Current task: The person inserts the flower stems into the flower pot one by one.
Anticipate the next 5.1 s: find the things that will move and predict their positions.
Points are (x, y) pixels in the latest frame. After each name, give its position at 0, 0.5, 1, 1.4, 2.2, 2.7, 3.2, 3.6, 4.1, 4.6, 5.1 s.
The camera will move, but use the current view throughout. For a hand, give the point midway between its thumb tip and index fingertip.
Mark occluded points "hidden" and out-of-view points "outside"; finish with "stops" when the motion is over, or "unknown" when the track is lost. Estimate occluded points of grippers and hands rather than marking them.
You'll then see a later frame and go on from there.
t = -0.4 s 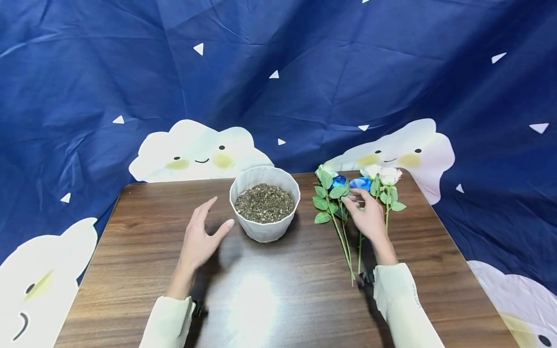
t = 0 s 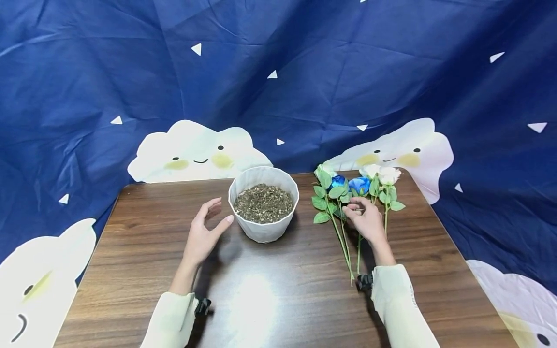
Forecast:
dark blue rose: (339, 204) (339, 204) (338, 205) (339, 205) (340, 203) (344, 192) (344, 181) (345, 176) (340, 167) (331, 159) (332, 145)
right hand: (353, 203) (350, 211) (347, 219) (347, 220) (351, 212) (353, 201) (353, 195) (352, 190) (351, 181) (349, 174) (345, 161)

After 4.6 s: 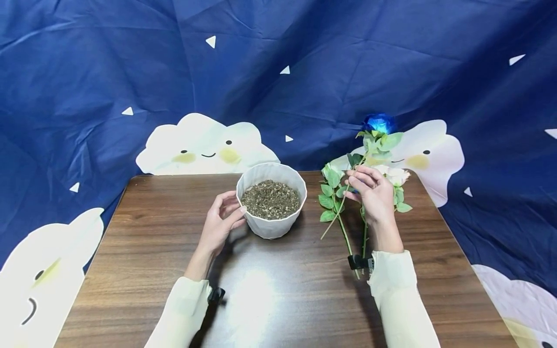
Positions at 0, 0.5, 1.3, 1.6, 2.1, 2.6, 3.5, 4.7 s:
dark blue rose: (364, 159) (362, 146) (353, 131) (341, 128) (338, 128) (320, 137) (298, 142) (285, 150)
right hand: (358, 173) (355, 160) (345, 144) (337, 141) (332, 140) (315, 149) (298, 158) (288, 166)

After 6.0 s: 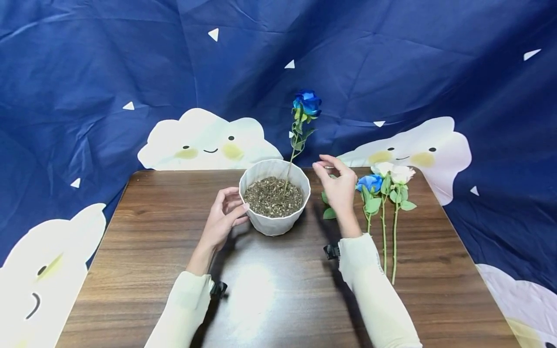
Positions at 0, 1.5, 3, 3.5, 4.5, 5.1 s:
pale green rose: (331, 200) (338, 195) (352, 177) (361, 164) (371, 135) (353, 125)
right hand: (323, 161) (344, 203) (352, 185) (360, 172) (364, 147) (343, 137)

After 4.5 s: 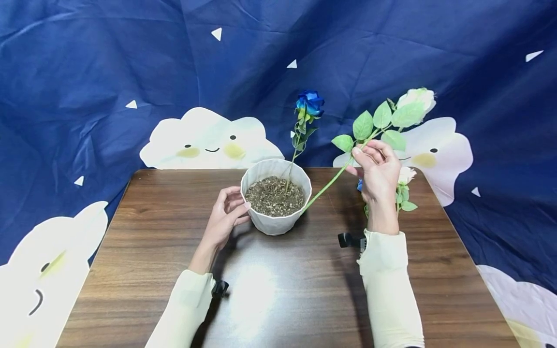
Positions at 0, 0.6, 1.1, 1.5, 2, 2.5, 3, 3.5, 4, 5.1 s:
pale green rose: (373, 135) (355, 124) (329, 122) (316, 124) (293, 125) (279, 128) (277, 130) (272, 130) stops
right hand: (366, 147) (345, 137) (320, 136) (310, 136) (293, 139) (282, 143) (279, 144) (274, 146) (276, 149) (293, 143)

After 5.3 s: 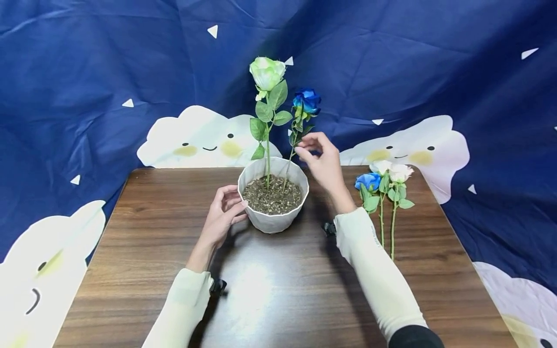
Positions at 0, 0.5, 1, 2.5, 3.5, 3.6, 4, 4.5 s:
pale pink rose: (395, 202) (395, 202) (395, 202) (395, 203) (415, 187) (414, 185) (411, 174) (406, 161)
right hand: (305, 144) (341, 155) (371, 169) (394, 215) (407, 195) (406, 192) (397, 182) (392, 171)

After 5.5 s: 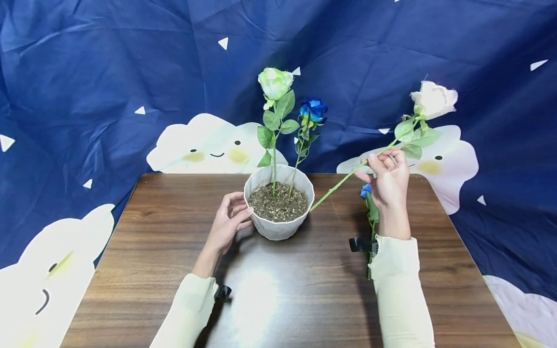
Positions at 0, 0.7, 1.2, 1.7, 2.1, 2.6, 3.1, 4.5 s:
pale pink rose: (396, 141) (384, 123) (347, 134) (315, 141) (306, 143) (302, 144) (298, 148) (303, 148)
right hand: (382, 154) (372, 138) (340, 149) (314, 155) (305, 155) (301, 159) (299, 162) (304, 166)

